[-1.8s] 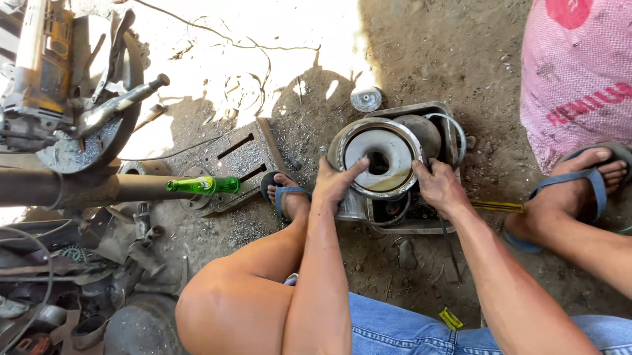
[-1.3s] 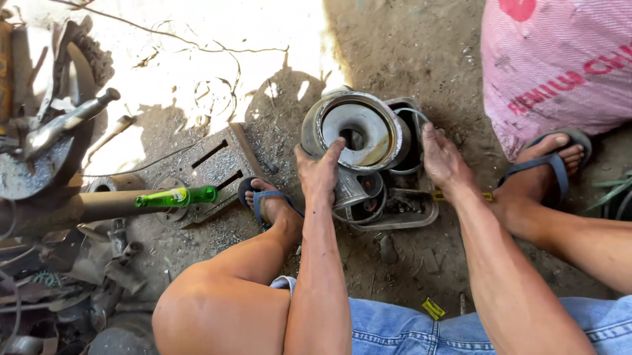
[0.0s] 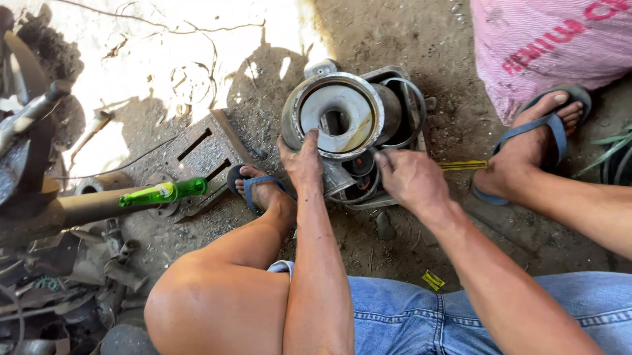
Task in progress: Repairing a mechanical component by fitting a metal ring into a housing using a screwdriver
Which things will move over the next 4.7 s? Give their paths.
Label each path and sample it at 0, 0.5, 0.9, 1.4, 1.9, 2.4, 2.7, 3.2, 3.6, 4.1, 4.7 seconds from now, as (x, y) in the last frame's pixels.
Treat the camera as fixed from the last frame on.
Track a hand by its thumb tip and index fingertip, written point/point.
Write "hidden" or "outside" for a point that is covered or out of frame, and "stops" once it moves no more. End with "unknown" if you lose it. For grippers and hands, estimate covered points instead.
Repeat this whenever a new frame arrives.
long flat metal file: (460, 208) (462, 211) (458, 213) (463, 219) (462, 213) (471, 206) (461, 214) (375, 154) (367, 156) (406, 188) (459, 230)
left hand: (315, 131)/(286, 134) (317, 131)/(287, 131) (317, 131)/(290, 134) (317, 135)/(288, 136) (314, 136)/(286, 139) (315, 135)/(283, 139) (316, 134)/(283, 139) (319, 133)/(284, 141) (317, 137)/(284, 146) (321, 141)/(288, 151) (319, 142)/(288, 153)
right hand: (382, 158)/(384, 165) (382, 157)/(384, 162) (379, 152)/(383, 167) (384, 158)/(383, 169) (379, 156)/(382, 166) (382, 156)/(387, 171) (378, 156)/(380, 173) (375, 160)/(378, 170) (370, 164)/(375, 177) (380, 162)/(380, 177) (380, 164)/(381, 180)

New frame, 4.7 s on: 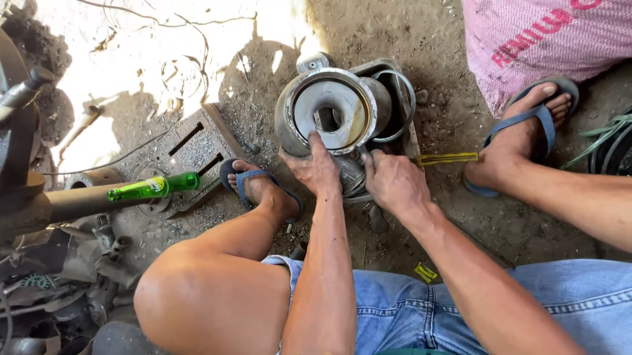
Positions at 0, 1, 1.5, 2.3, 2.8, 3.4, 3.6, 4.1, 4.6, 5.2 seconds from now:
long flat metal file: (449, 220) (451, 214) (447, 216) (371, 142) (376, 142) (443, 205) (439, 206) (368, 153) (357, 146) (446, 188)
left hand: (312, 133)/(281, 146) (310, 134)/(280, 146) (310, 135)/(278, 148) (312, 125)/(278, 135) (298, 116)/(269, 118) (298, 118)/(271, 116) (298, 120)/(270, 118) stops
right hand: (372, 155)/(373, 172) (372, 151)/(377, 160) (369, 153)/(373, 163) (373, 152)/(380, 160) (375, 145)/(379, 146) (364, 153)/(370, 161) (363, 155)/(369, 162) (371, 155)/(375, 164) (364, 152)/(367, 157) (365, 146)/(370, 154)

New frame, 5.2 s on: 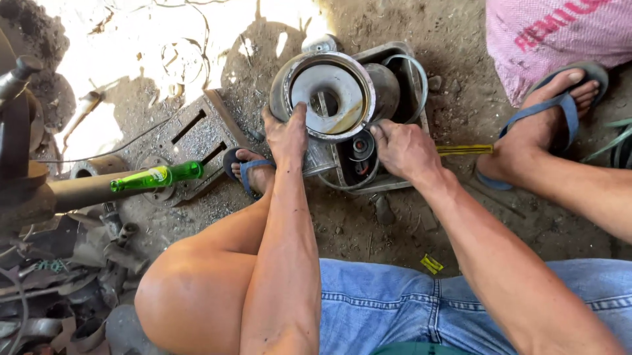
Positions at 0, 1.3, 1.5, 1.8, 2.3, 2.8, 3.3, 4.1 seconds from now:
long flat metal file: (459, 182) (376, 116) (472, 158) (467, 156) (444, 167) (445, 170) stops
right hand: (374, 138)/(379, 146) (384, 124)/(385, 130) (389, 119)/(387, 118) (381, 115)/(383, 119) (375, 128)/(380, 132) stops

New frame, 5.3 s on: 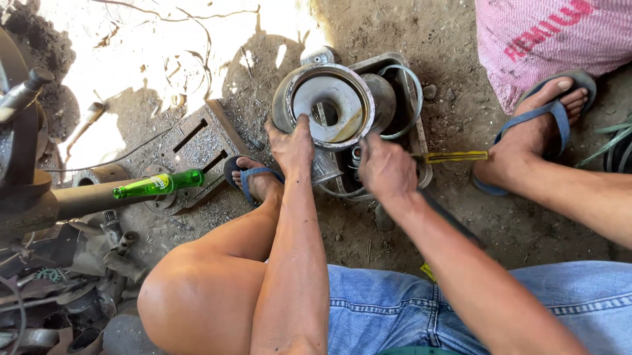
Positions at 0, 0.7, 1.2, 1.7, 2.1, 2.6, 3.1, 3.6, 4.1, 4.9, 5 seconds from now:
round metal turbocharger housing: (323, 110) (329, 113) (332, 121) (326, 107) stops
long flat metal file: (429, 198) (410, 209) (397, 128) (376, 129) (370, 139) (367, 142) (377, 143) (383, 141) (398, 139) (391, 129) (388, 141)
left hand: (305, 118)/(275, 117) (307, 123)/(277, 128) (310, 109)/(295, 132) (321, 116)/(292, 126) (308, 110)/(288, 128) (299, 105)/(281, 130) stops
right hand: (365, 147)/(366, 157) (347, 158)/(352, 164) (393, 145)/(397, 143) (381, 142)/(374, 127) (378, 147)/(367, 133) (375, 145)/(366, 137) (375, 147)/(366, 140) (375, 142)/(368, 134) (391, 141)/(381, 132) (384, 137)/(376, 128) (383, 140)/(374, 131)

